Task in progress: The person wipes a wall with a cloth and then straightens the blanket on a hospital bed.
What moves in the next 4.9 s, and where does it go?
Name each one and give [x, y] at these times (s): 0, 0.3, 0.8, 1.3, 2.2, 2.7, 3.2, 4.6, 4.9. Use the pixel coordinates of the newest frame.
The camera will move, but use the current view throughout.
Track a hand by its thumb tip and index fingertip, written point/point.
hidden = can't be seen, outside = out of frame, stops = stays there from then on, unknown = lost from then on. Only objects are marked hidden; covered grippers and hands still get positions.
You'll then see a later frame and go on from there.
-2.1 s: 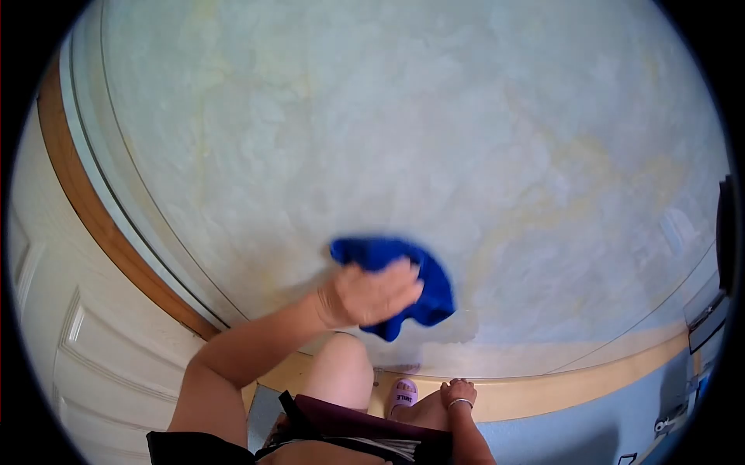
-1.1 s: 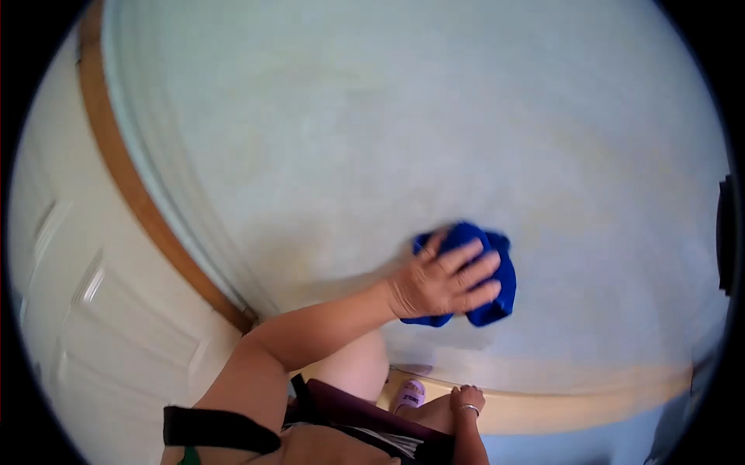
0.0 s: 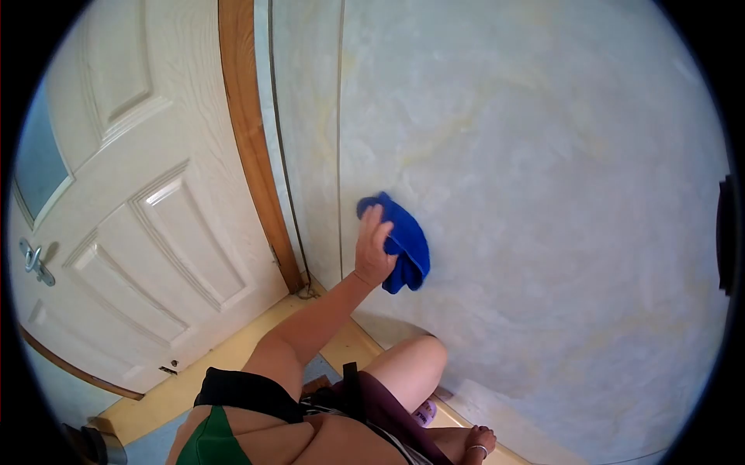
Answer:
blue cleaning cloth: [400, 241] [373, 256] [427, 163] [579, 375] [382, 304] [443, 243] [574, 389] [555, 370] [639, 367]
left hand: [395, 242]/[393, 225] [357, 243]/[346, 237] [443, 131]/[433, 105] [569, 388]/[580, 392] [396, 312]/[387, 296] [459, 214]/[460, 202] [569, 394]/[585, 397] [495, 391]/[518, 375] [449, 366]/[453, 363]
right hand: [477, 427]/[480, 432] [478, 426]/[480, 432] [477, 426]/[480, 431] [481, 428]/[482, 432] [481, 427]/[482, 431] [478, 426]/[479, 431] [478, 426]/[480, 431] [537, 378]/[562, 373] [630, 378]/[657, 372]

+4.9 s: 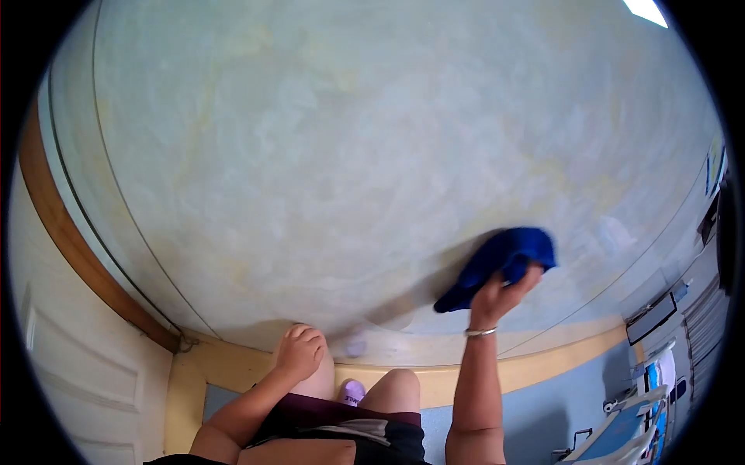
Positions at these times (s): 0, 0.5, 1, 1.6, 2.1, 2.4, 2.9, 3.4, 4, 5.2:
blue cleaning cloth: [503, 260] [348, 298] [486, 217] [398, 295] [491, 210] [455, 232] [430, 250] [302, 211] [405, 296] [385, 271]
left hand: [322, 346]/[324, 341] [321, 349]/[319, 344] [320, 347]/[318, 343] [355, 356]/[353, 351] [383, 343]/[387, 357] [400, 355]/[409, 367] [385, 346]/[394, 362] [364, 332]/[365, 345] [362, 331]/[360, 336] [362, 334]/[360, 342]
right hand: [499, 273]/[527, 256] [355, 313]/[340, 303] [475, 227]/[503, 198] [385, 302]/[395, 276] [468, 223]/[503, 202] [423, 246]/[454, 225] [411, 264]/[418, 239] [287, 243]/[274, 226] [396, 309]/[402, 287] [373, 283]/[376, 275]

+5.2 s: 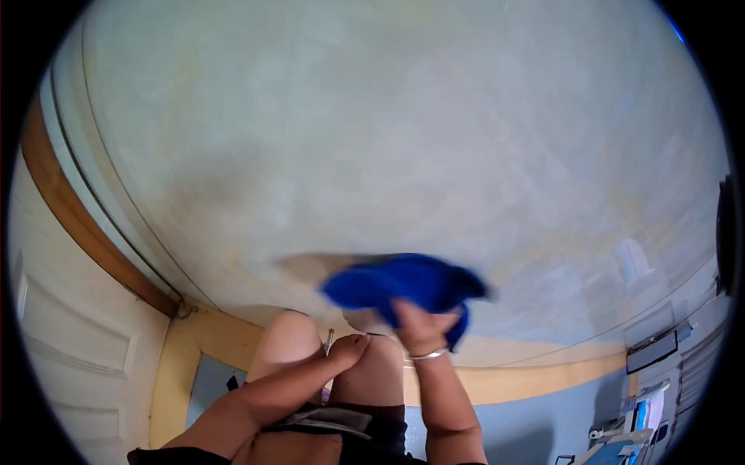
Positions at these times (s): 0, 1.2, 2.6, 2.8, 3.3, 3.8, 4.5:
blue cleaning cloth: [407, 289] [331, 239] [342, 303] [431, 334] [578, 293] [547, 266] [493, 328]
left hand: [367, 336]/[364, 342] [366, 335]/[363, 339] [369, 339]/[367, 337] [372, 339]/[366, 342] [379, 341]/[375, 347] [398, 390]/[395, 391] [400, 377]/[405, 368]
right hand: [390, 300]/[395, 295] [339, 272]/[325, 255] [332, 316]/[310, 310] [427, 341]/[416, 336] [578, 279]/[605, 286] [501, 263]/[535, 257] [493, 348]/[487, 313]

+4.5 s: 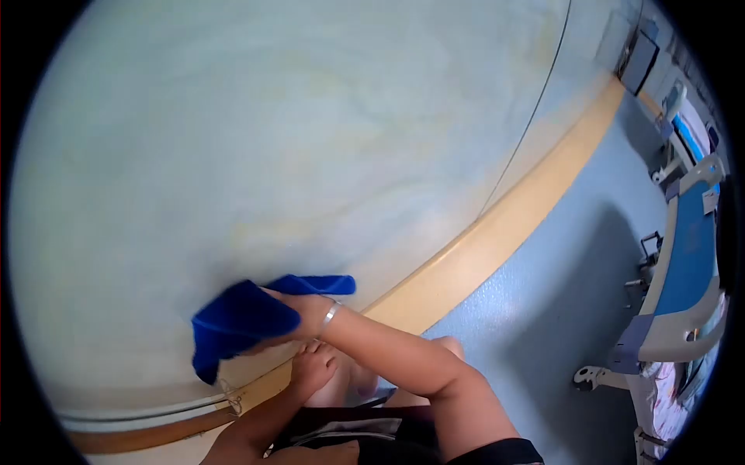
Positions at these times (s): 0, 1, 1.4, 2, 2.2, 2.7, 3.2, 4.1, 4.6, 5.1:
blue cleaning cloth: [248, 316] outside outside hidden hidden outside hidden hidden [619, 28] hidden
left hand: [331, 359]/[330, 346] [443, 342]/[451, 325] unknown

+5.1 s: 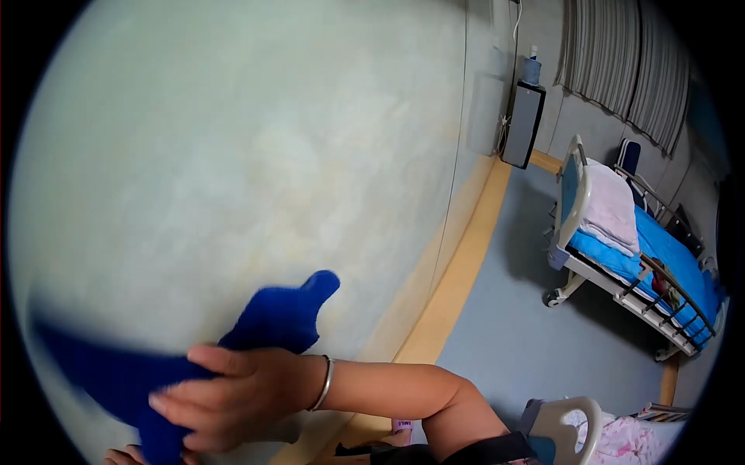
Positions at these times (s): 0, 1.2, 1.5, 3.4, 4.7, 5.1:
blue cleaning cloth: [186, 360] [477, 123] [470, 174] hidden [500, 115] [507, 73]
left hand: [180, 445]/[121, 446] [425, 171]/[412, 147] [439, 160]/[431, 133] unknown
right hand: [203, 409]/[198, 392] [470, 128]/[479, 119] [468, 163]/[473, 165] unknown

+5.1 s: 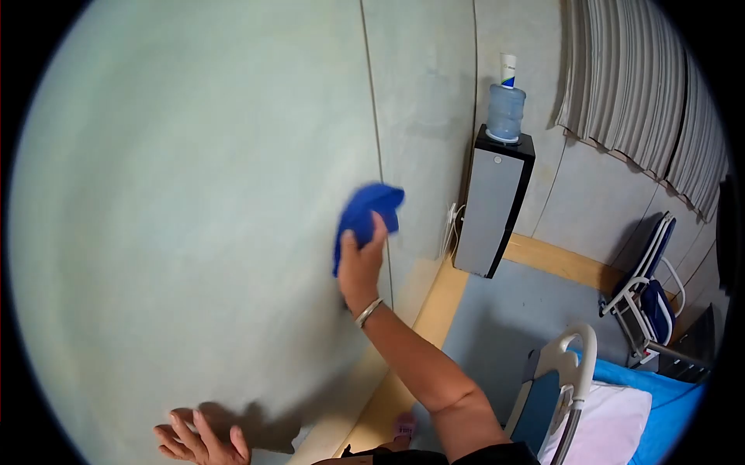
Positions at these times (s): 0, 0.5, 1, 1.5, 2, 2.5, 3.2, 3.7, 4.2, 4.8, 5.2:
blue cleaning cloth: [364, 221] [408, 200] [406, 104] [440, 172] [453, 95] [320, 113] [341, 405] [346, 416] outside hidden hidden
left hand: [237, 428]/[193, 407] [257, 382]/[234, 363] [338, 316]/[327, 293] [374, 214]/[364, 195] [383, 201]/[376, 192] [415, 245]/[414, 228] outside outside outside stops
right hand: [345, 235]/[369, 217] [404, 189]/[418, 181] [396, 120]/[409, 101] [439, 164]/[446, 162] [453, 89]/[454, 86] [328, 135]/[322, 106] [346, 412]/[343, 415] [348, 429]/[350, 432] outside unknown

